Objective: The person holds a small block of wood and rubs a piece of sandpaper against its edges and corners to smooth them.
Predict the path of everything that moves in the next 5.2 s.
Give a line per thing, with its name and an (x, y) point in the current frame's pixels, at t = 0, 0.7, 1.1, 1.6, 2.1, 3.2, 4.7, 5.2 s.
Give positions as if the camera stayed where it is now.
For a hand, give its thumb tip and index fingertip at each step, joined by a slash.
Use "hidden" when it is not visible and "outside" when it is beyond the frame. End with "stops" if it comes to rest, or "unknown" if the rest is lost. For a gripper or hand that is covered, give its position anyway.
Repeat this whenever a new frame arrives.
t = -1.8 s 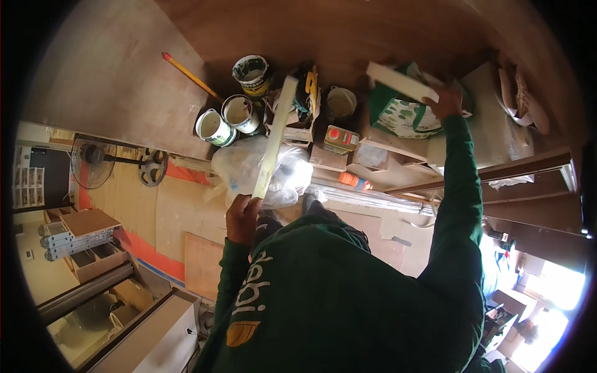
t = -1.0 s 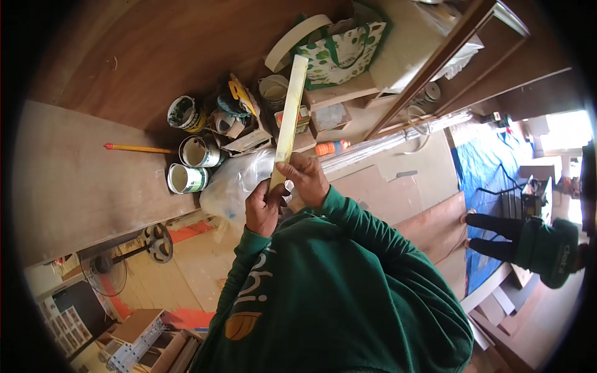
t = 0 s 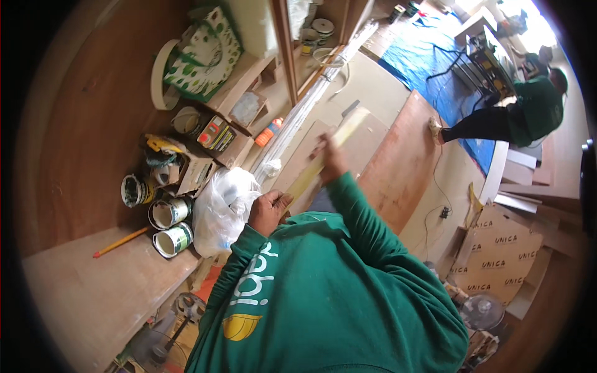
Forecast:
yellowish glue-coated edging strip: (322, 160) (408, 137) (414, 106) (402, 62) (391, 48) (398, 34) (399, 32) (418, 35)
left hand: (289, 198)/(286, 206) (344, 129)/(342, 134) (371, 96)/(370, 100) (379, 44)/(379, 44) (386, 39)/(386, 44) (387, 18)/(396, 32) (383, 9)/(394, 24) (407, 17)/(417, 33)
right hand: (332, 133)/(322, 140) (466, 135)/(461, 134) (425, 110)/(423, 111) (411, 91)/(409, 95) (397, 52)/(392, 51) (400, 39)/(397, 40) (401, 38)/(401, 37) (422, 40)/(421, 46)

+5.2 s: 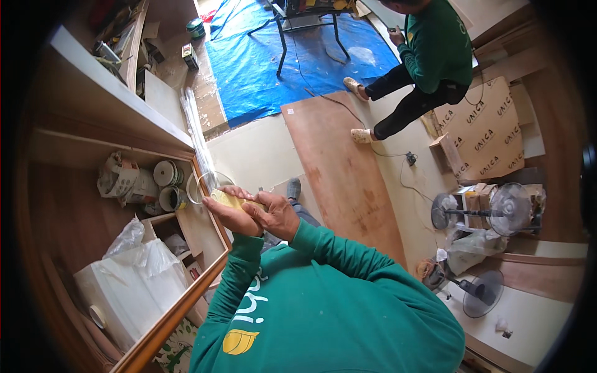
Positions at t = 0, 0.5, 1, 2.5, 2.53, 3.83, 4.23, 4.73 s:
yellowish glue-coated edging strip: (235, 202) (272, 123) (271, 86) (241, 12) (242, 11) (243, 6) (246, 19) (250, 20)
left hand: (200, 200)/(230, 195) (234, 110)/(261, 115) (240, 73)/(266, 78) (225, 1)/(239, 9) (227, 0)/(241, 8) outside/(244, 3) (246, 1)/(252, 13) (254, 4)/(260, 17)
right hand: (247, 209)/(254, 206) (282, 132)/(280, 123) (283, 91)/(281, 87) (243, 15)/(246, 18) (244, 15)/(248, 18) (251, 6)/(253, 8) (250, 21)/(252, 17) (252, 22)/(256, 20)

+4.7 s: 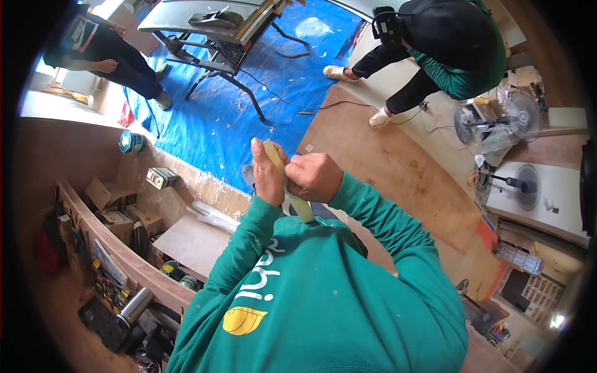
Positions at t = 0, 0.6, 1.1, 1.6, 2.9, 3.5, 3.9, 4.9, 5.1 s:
yellowish glue-coated edging strip: (285, 182) (314, 149) (313, 162) (308, 168) (306, 138) (259, 160) (247, 153) (253, 173) (258, 172)
left hand: (249, 143)/(280, 155) (311, 167)/(318, 170) (304, 174)/(302, 180) (300, 180)/(303, 178) (296, 165)/(295, 153) (254, 147)/(288, 152) (243, 148)/(268, 153) (223, 168)/(253, 165) (225, 167)/(255, 165)
right hand: (290, 183)/(295, 179) (321, 155)/(326, 151) (321, 190)/(321, 186) (312, 182)/(311, 173) (301, 153)/(297, 149) (290, 162)/(282, 154) (281, 153)/(282, 163) (268, 173)/(269, 173) (271, 167)/(275, 171)

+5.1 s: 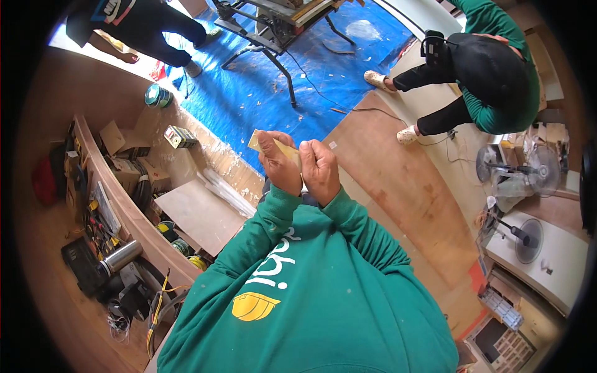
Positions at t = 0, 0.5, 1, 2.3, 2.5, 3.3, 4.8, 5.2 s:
yellowish glue-coated edging strip: (287, 152) (297, 157) (301, 156) (307, 159) (306, 160) (307, 165) (309, 162) (303, 161)
left hand: (257, 137)/(286, 144) (277, 140)/(294, 151) (283, 137)/(302, 151) (285, 137)/(307, 154) (276, 131)/(303, 149) (280, 114)/(298, 137) (277, 127)/(300, 145) (275, 132)/(299, 152)
right hand: (301, 150)/(303, 155) (305, 152)/(307, 159) (311, 151)/(310, 156) (317, 161)/(323, 161) (320, 166)/(326, 167) (323, 168)/(325, 160) (317, 166)/(314, 167) (313, 168)/(311, 168)

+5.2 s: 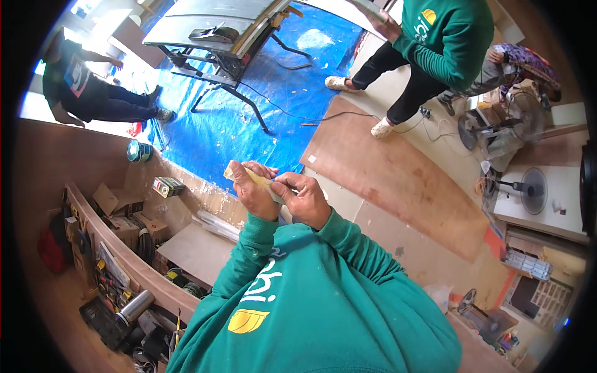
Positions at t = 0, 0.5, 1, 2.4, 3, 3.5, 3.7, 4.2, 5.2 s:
yellowish glue-coated edging strip: (263, 184) (263, 182) (266, 180) (265, 184) (274, 186) (282, 176) (284, 177) (252, 166) (204, 154)
left hand: (229, 164)/(257, 176) (232, 167)/(259, 175) (236, 167)/(263, 173) (229, 165)/(257, 171) (249, 169)/(274, 178) (251, 154)/(277, 163) (253, 153)/(279, 163) (222, 137)/(247, 150) (196, 121)/(202, 123)
right hand: (273, 187)/(273, 187) (274, 185)/(273, 190) (277, 187)/(275, 189) (279, 189)/(276, 183) (288, 194)/(292, 192) (300, 185)/(304, 188) (303, 185)/(307, 185) (268, 178)/(269, 175) (203, 149)/(207, 140)

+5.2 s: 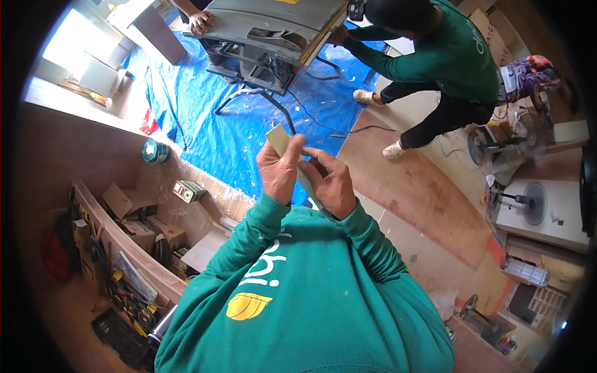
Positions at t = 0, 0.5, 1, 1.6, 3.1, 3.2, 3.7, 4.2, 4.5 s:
yellowish glue-coated edging strip: (300, 173) (339, 149) (376, 167) (400, 172) (395, 184) (401, 178) (404, 173) (404, 175) (400, 178)
left hand: (297, 138)/(295, 140) (341, 161)/(343, 160) (376, 183)/(368, 193) (397, 195)/(395, 200) (394, 198)/(392, 202) (395, 201)/(393, 200) (396, 195)/(398, 192) (401, 195)/(399, 200) (399, 197)/(397, 199)
right hand: (301, 168)/(301, 159) (348, 151)/(347, 149) (384, 158)/(379, 163) (404, 170)/(398, 177) (401, 183)/(398, 177) (403, 188)/(401, 179) (409, 178)/(403, 177) (406, 181)/(403, 173) (409, 171)/(402, 171)

